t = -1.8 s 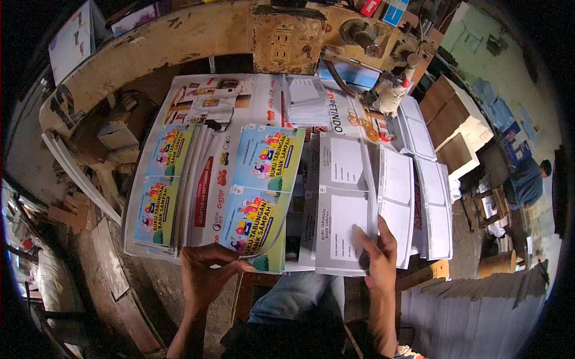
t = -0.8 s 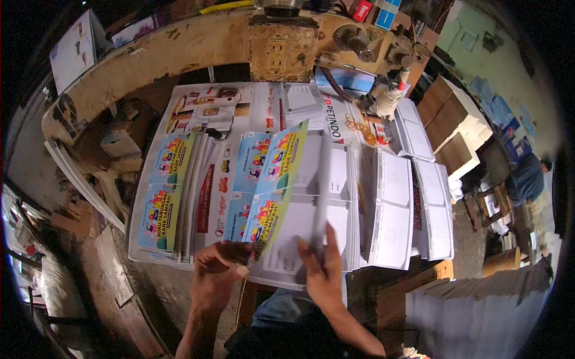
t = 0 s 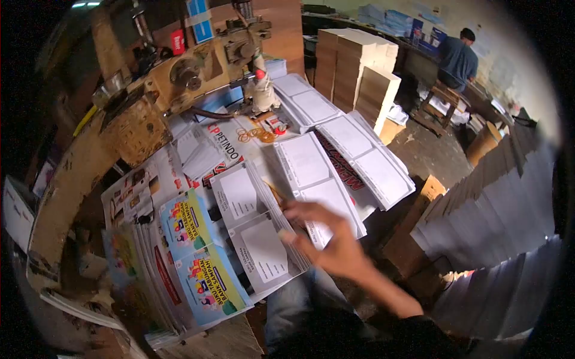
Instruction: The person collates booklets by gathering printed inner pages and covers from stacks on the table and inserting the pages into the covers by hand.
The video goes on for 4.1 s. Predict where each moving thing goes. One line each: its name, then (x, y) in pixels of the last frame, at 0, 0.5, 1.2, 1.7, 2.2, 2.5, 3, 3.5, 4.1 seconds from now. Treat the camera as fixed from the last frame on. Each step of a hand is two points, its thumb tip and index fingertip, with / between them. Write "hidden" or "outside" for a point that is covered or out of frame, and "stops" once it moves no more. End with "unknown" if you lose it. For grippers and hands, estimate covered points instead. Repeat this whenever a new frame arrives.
white printed inner pages: (364, 157) (375, 163) (399, 185) (358, 179) (326, 191) (316, 190) (242, 228) (236, 231) (239, 233)
left hand: (134, 295)/(120, 290) (174, 260)/(154, 244) (351, 225)/(341, 224) (339, 232)/(334, 229) (297, 273)/(286, 256) (263, 269)/(259, 266) (234, 312)/(215, 292) (224, 315)/(217, 303) (220, 314)/(210, 306)
right hand: (289, 238)/(289, 212) (405, 179)/(413, 171) (417, 197)/(423, 186) (365, 196)/(365, 180) (344, 193)/(357, 185) (337, 204)/(343, 181) (275, 222)/(286, 214) (265, 238)/(271, 223) (272, 243)/(274, 215)

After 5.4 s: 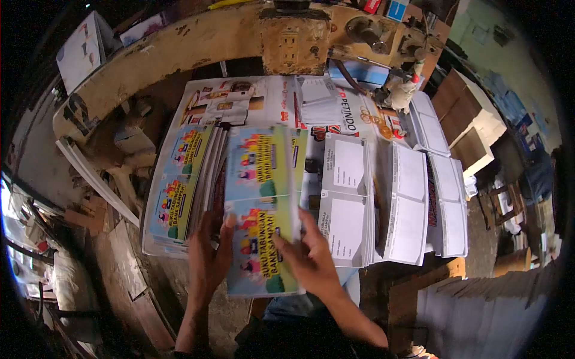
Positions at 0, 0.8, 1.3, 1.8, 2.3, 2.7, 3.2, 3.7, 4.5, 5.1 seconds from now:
colourful booklet cover: (261, 206) (184, 181) (179, 181) (179, 181) (179, 181) (179, 181) (179, 181) (179, 181) hidden hidden
white printed inner pages: (447, 202) (453, 205) (466, 239) (440, 220) (419, 212) (382, 203) (358, 203) (320, 191) hidden hidden
colourful booklet cover: hidden (284, 195) (284, 195) (284, 195) (284, 195) (284, 195) (290, 194) (276, 180) (190, 168) (182, 177)
left hand: (230, 220)/(223, 216) (258, 191)/(253, 160) (422, 265)/(427, 238) (415, 253)/(415, 249) (359, 260)/(359, 247) (352, 257)/(350, 247) (318, 262)/(315, 248) (280, 249)/(278, 254) (175, 191)/(167, 176) (157, 185)/(149, 170)
right hand: (276, 239)/(288, 208) (466, 220)/(473, 219) (472, 259)/(476, 255) (443, 233)/(450, 221) (423, 224)/(433, 218) (387, 222)/(397, 203) (377, 211)/(384, 202) (338, 212)/(350, 184) (311, 231)/(320, 196) (461, 224)/(471, 217)

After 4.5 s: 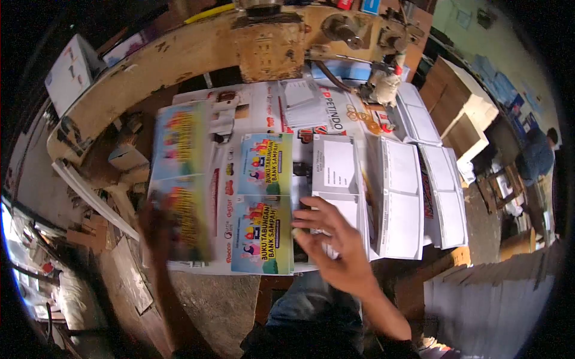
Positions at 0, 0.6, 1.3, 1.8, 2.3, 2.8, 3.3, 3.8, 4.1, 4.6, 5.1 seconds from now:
colourful booklet cover: (181, 181) (173, 191) (173, 191) (173, 191) (173, 191) (173, 191) (173, 191) (173, 191) (173, 191) (173, 191) hidden
white printed inner pages: (442, 193) (450, 196) (468, 236) (464, 229) (457, 214) (417, 206) (376, 199) (331, 202) (328, 201) hidden hidden
colourful booklet cover: (263, 197) (263, 197) (263, 197) (263, 197) (263, 197) (263, 197) (263, 197) (263, 197) (262, 194) (271, 203) (160, 186)
left hand: (168, 205)/(159, 192) (152, 200)/(143, 187) (417, 262)/(416, 238) (415, 259)/(414, 242) (403, 248)/(410, 243) (355, 264)/(352, 244) (329, 258)/(328, 249) (276, 276)/(266, 253) (250, 257)/(247, 250) (230, 247)/(220, 234) (156, 210)/(147, 200)
right hand: (297, 235)/(304, 200) (458, 213)/(468, 204) (473, 248)/(475, 245) (467, 239)/(470, 234) (455, 225)/(460, 214) (428, 204)/(426, 208) (379, 215)/(390, 196) (367, 203)/(373, 200) (351, 214)/(360, 196) (279, 223)/(287, 201) (354, 225)/(361, 203)

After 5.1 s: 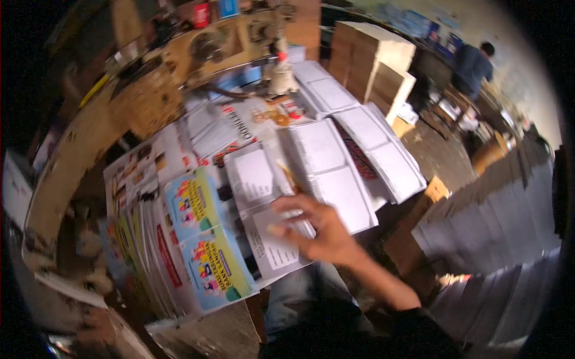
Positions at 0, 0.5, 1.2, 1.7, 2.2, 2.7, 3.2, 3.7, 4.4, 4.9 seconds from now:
colourful booklet cover: (121, 260) (130, 269) (130, 269) (130, 269) (130, 269) (130, 269) (130, 269) (130, 269) hidden hidden
white printed inner pages: (379, 151) (386, 153) (413, 165) (377, 172) (341, 178) (265, 208) (261, 213) (208, 262) hidden hidden
colourful booklet cover: (205, 235) (205, 235) (205, 235) (205, 235) (205, 235) (205, 235) (202, 236) (201, 234) (134, 267) (134, 260)
left hand: (127, 283)/(117, 277) (235, 240)/(220, 216) (368, 223)/(369, 214) (347, 228)/(342, 221) (298, 265)/(287, 251) (282, 270)/(270, 262) (230, 295)/(218, 283) (214, 301)/(208, 295) (124, 286)/(114, 275) (171, 271)/(130, 257)
right hand: (277, 231)/(275, 207) (409, 167)/(416, 159) (428, 178)/(431, 172) (375, 187)/(377, 170) (365, 183)/(372, 175) (300, 220)/(300, 196) (290, 212)/(303, 196) (220, 247)/(233, 224) (233, 264)/(227, 234) (288, 245)/(281, 232)

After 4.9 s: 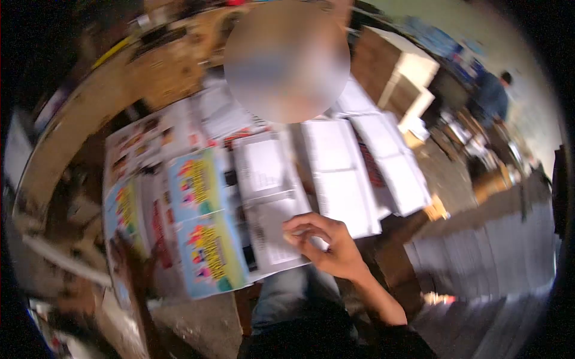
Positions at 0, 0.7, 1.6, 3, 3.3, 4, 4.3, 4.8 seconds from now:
white printed inner pages: (391, 160) (403, 172) (411, 188) (346, 180) (346, 170) (281, 198) (272, 192) hidden
colourful booklet cover: (207, 220) (207, 220) (207, 220) (207, 220) (207, 220) (207, 220) (195, 209) (201, 218)
left hand: (162, 250)/(122, 229) (377, 238)/(370, 214) (370, 233)/(366, 220) (287, 253)/(279, 251) (278, 256)/(271, 260) (233, 290)/(216, 270) (194, 280)/(192, 280) (175, 263)/(161, 254)
right hand: (294, 242)/(288, 228) (428, 183)/(433, 181) (429, 203)/(434, 192) (358, 200)/(369, 181) (364, 192)/(375, 173) (310, 211)/(316, 196) (290, 217)/(300, 188) (215, 252)/(222, 215)

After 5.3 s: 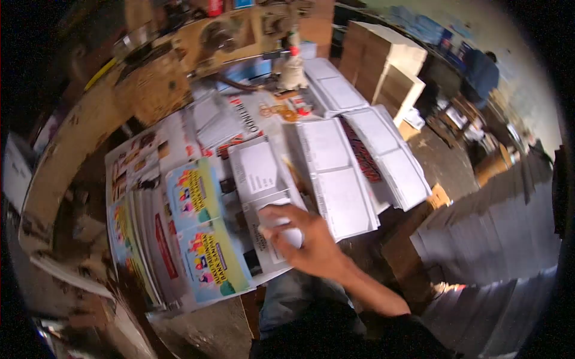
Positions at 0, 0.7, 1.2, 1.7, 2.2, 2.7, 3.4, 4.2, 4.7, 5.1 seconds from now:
white printed inner pages: (386, 154) (410, 165) (418, 174) (389, 169) (349, 182) (291, 189) (254, 205) hidden hidden hidden
colourful booklet cover: (205, 226) (205, 226) (205, 226) (205, 226) (205, 226) (205, 226) (192, 230) (176, 243) (139, 250) (139, 250)
white printed inner pages: hidden hidden hidden hidden hidden hidden hidden (386, 151) (386, 151) (393, 162)
left hand: (127, 272)/(110, 261) (371, 233)/(369, 200) (366, 221)/(361, 212) (363, 226)/(355, 221) (309, 262)/(296, 241) (279, 260)/(270, 252) (213, 289)/(204, 284) (165, 270)/(158, 264) (121, 266)/(108, 262) (302, 214)/(294, 194)
right hand: (269, 233)/(268, 209) (427, 177)/(436, 175) (427, 186)/(432, 175) (398, 189)/(404, 171) (365, 185)/(373, 177) (316, 201)/(322, 182) (286, 214)/(294, 190) (203, 274)/(198, 240) (381, 167)/(391, 152) (427, 184)/(433, 177)

